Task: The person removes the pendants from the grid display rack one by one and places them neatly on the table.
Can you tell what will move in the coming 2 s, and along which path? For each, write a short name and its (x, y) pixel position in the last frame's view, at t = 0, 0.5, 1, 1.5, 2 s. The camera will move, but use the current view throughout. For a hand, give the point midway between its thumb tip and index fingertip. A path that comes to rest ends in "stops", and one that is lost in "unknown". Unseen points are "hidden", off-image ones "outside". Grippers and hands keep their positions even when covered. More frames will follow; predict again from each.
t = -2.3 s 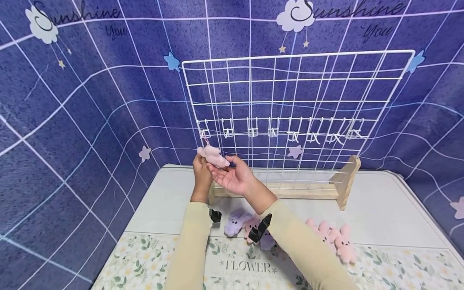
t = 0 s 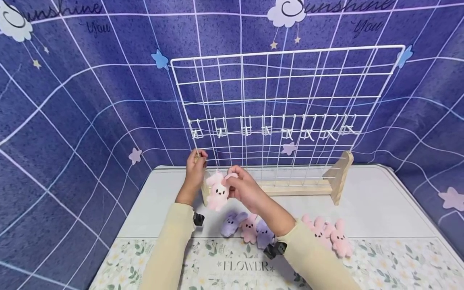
pink plush bunny pendant: (218, 193) (213, 207) (211, 219) (215, 226) (215, 227)
right hand: (222, 179) (213, 193) (210, 206) (211, 213) (213, 214)

